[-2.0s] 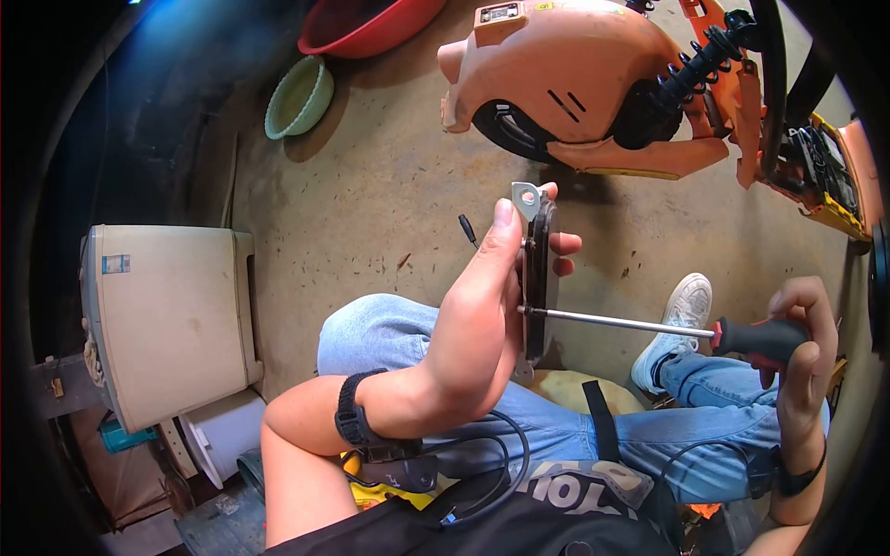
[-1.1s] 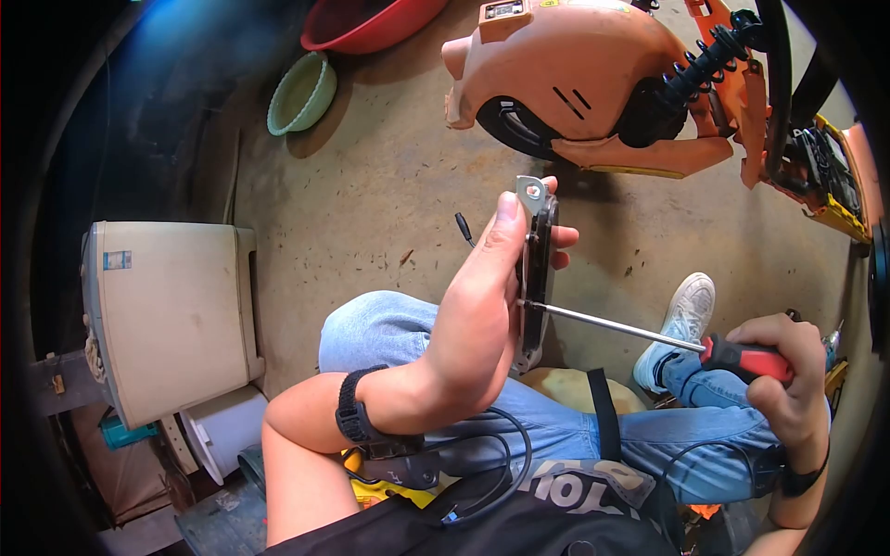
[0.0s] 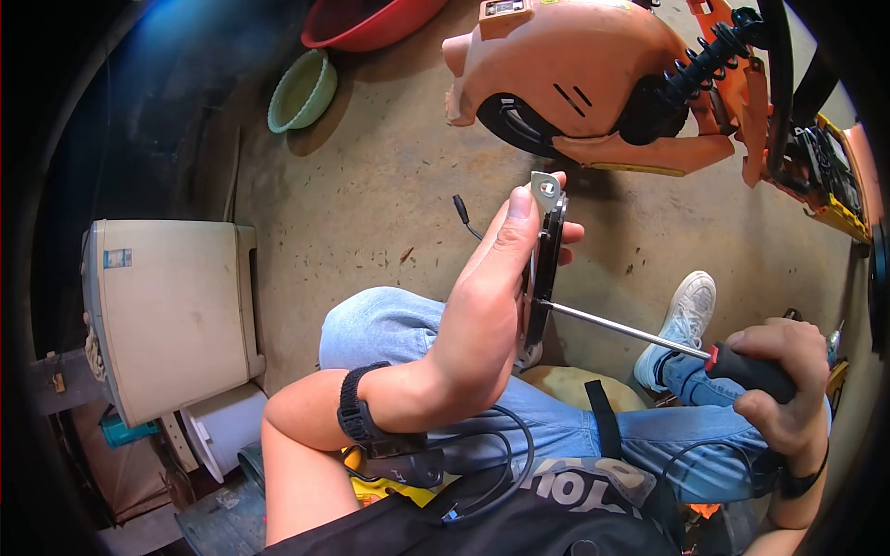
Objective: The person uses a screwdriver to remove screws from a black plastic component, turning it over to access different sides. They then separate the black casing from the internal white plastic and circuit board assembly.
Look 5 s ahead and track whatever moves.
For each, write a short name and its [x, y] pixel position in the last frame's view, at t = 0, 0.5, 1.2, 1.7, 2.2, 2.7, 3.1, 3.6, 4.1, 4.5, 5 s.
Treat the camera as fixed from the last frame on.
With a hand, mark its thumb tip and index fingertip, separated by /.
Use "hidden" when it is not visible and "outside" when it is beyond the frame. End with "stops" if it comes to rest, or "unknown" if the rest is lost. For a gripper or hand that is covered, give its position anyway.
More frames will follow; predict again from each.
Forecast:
black oval display unit with metal bracket: [544, 270] [542, 267] [544, 276] [510, 246] [500, 230] [492, 220] [490, 212] [481, 203] [474, 207] [489, 219] [527, 267]
screwdriver with red and black handle: [711, 359] [706, 357] [702, 365] [741, 324] [666, 266] [661, 259] [661, 257] [661, 264] [673, 251] [748, 281] [783, 321]
left hand: [511, 189]/[558, 188] [505, 193]/[555, 187] [508, 203]/[561, 194] [442, 171]/[523, 168] [514, 217]/[527, 195] [509, 227]/[526, 194] [505, 213]/[526, 192] [508, 220]/[519, 186] [508, 233]/[507, 182] [523, 242]/[517, 196] [549, 238]/[549, 203]
right hand: [722, 423]/[742, 341] [746, 395]/[729, 349] [730, 403]/[723, 361] [766, 370]/[760, 323] [679, 273]/[687, 254] [667, 269]/[678, 252] [666, 266]/[678, 251] [664, 270]/[676, 256] [692, 266]/[702, 244] [780, 326]/[785, 289] [825, 380]/[824, 315]

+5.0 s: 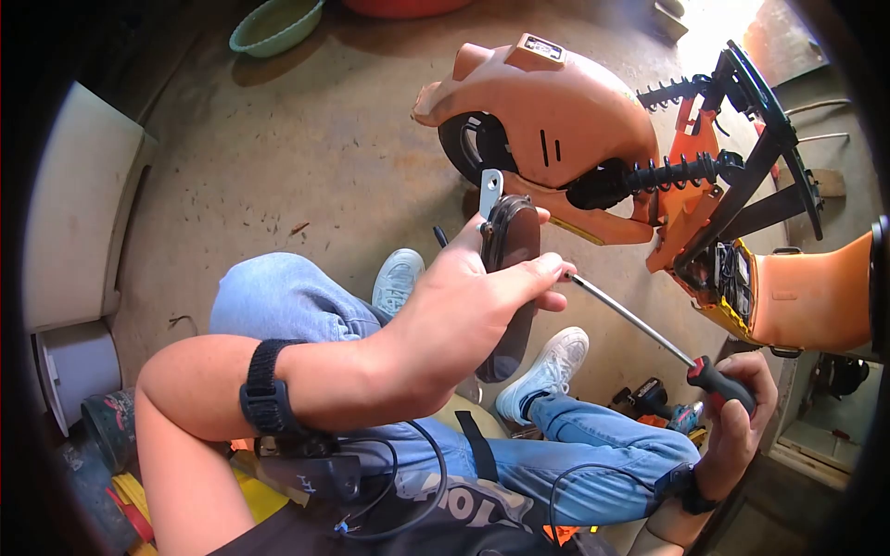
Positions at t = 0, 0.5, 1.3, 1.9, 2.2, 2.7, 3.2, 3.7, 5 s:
black oval display unit with metal bracket: [509, 278] [509, 281] [508, 281] [510, 276] [508, 276] [508, 275] [508, 275] [514, 279] [537, 280]
screwdriver with red and black handle: [697, 368] [698, 369] [699, 373] [698, 374] [694, 377] [695, 376] [686, 369] [698, 388] [696, 399]
left hand: [557, 259]/[539, 229] [563, 270]/[547, 225] [568, 269]/[547, 226] [570, 275]/[550, 225] [565, 276]/[548, 225] unknown
right hand: [737, 404]/[725, 371] [739, 408]/[724, 373] [740, 413]/[725, 377] [739, 415]/[724, 377] [736, 417]/[722, 378] [731, 416]/[721, 378] [723, 405]/[715, 369] [741, 423]/[727, 377] [743, 428]/[722, 381]

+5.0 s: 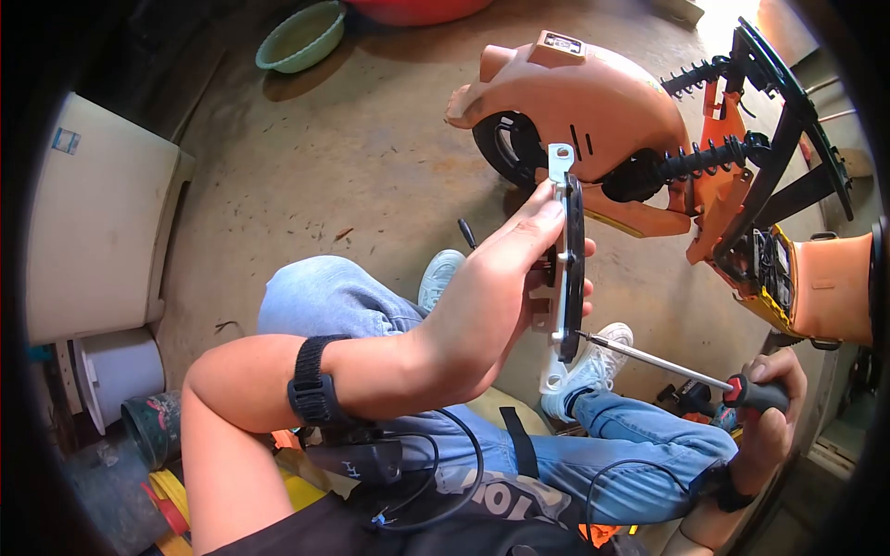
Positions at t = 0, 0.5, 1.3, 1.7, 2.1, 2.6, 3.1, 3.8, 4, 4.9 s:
black oval display unit with metal bracket: [569, 270] [566, 273] [571, 276] [556, 256] [548, 243] [547, 245] [549, 244] [548, 245] hidden hidden
screwdriver with red and black handle: [731, 389] [721, 397] [713, 395] [701, 382] [700, 370] [695, 362] [697, 360] [686, 359] [695, 359] [695, 359]
left hand: [541, 204]/[579, 224] [558, 185]/[587, 240] [568, 197]/[589, 235] [548, 171]/[559, 183] [538, 167]/[544, 167] [537, 169]/[538, 163] [538, 171]/[540, 165] [541, 175]/[537, 166] unknown
right hand: [776, 419]/[758, 370] [767, 422]/[748, 379] [758, 419]/[741, 376] [745, 411]/[743, 352] [760, 385]/[743, 338] [766, 373]/[743, 314] [777, 375]/[748, 316] [752, 351]/[724, 326] [759, 374]/[742, 315] [759, 376]/[741, 316]

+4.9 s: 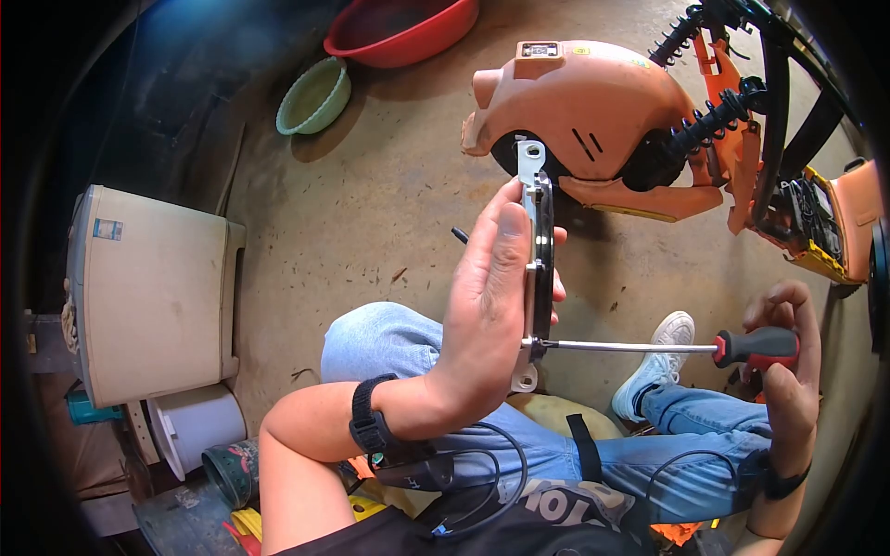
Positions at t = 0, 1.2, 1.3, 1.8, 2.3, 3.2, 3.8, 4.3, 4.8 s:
screwdriver with red and black handle: [719, 349] [723, 349] [720, 349] [718, 350] [717, 355] [715, 355] [713, 368] [716, 375] [708, 374]
right hand: [783, 360]/[769, 289] [798, 363]/[784, 289] [803, 348]/[771, 297] [788, 349]/[768, 308] [808, 349]/[765, 327] [792, 368]/[773, 313] [779, 374]/[755, 351] [754, 420]/[761, 350] [772, 373]/[734, 361]

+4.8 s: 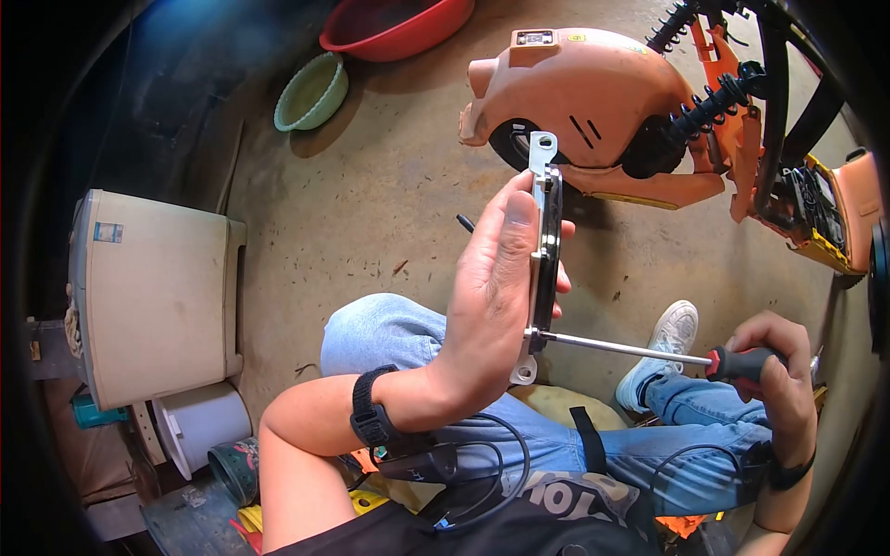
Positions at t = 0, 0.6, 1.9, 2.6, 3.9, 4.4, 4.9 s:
black oval display unit with metal bracket: [545, 257] [541, 258] [545, 262] [565, 252] [592, 343] [579, 376] [590, 362]
screwdriver with red and black handle: [712, 363] [706, 366] [718, 357] [794, 423] [719, 342] [709, 343] [687, 308]
left hand: [512, 195]/[534, 183] [512, 196]/[534, 185] [515, 194]/[544, 193] [575, 227]/[570, 180] [579, 396]/[637, 237] [570, 436]/[639, 258] [567, 389]/[621, 279]
right hand: [778, 361]/[738, 349] [752, 388]/[736, 350] [778, 367]/[746, 342] [760, 429]/[786, 473] [699, 354]/[725, 316] [688, 356]/[712, 320] [687, 310]/[705, 281]

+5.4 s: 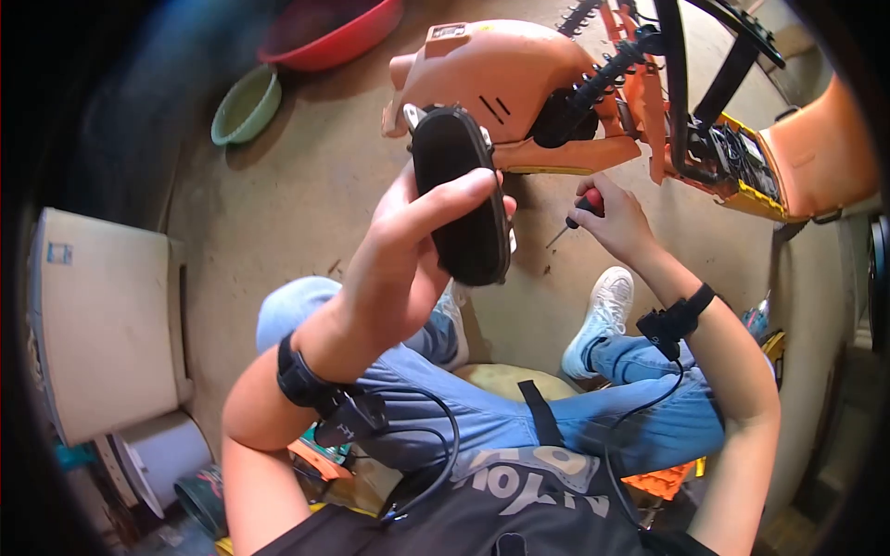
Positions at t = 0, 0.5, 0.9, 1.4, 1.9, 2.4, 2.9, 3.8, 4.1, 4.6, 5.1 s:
black oval display unit with metal bracket: [460, 195] [446, 198] [445, 192] [444, 188] [421, 192] [443, 202] [454, 191] [453, 186] [468, 189] [476, 193] [480, 195]
screwdriver with red and black handle: [573, 222] [564, 234] [564, 234] [567, 227] [576, 198] [715, 187] [715, 180] [708, 188] [718, 194] [712, 196] [709, 197]
left hand: [472, 164]/[494, 169] [487, 203]/[464, 161] [479, 192]/[467, 147] [474, 187]/[483, 157] [444, 175]/[439, 152] [471, 179]/[452, 144] [506, 181]/[481, 123] [507, 198]/[483, 132] [517, 221]/[493, 137] [518, 228]/[498, 142] [517, 230]/[501, 147]
right hand: [575, 215]/[585, 196] [564, 233]/[568, 217] [562, 239]/[566, 223] [563, 234]/[568, 218] [597, 181]/[603, 162] [784, 180]/[760, 146] [778, 169]/[756, 145] [778, 171]/[757, 145] [789, 174]/[765, 144] [784, 176]/[761, 146] [781, 176]/[758, 144]

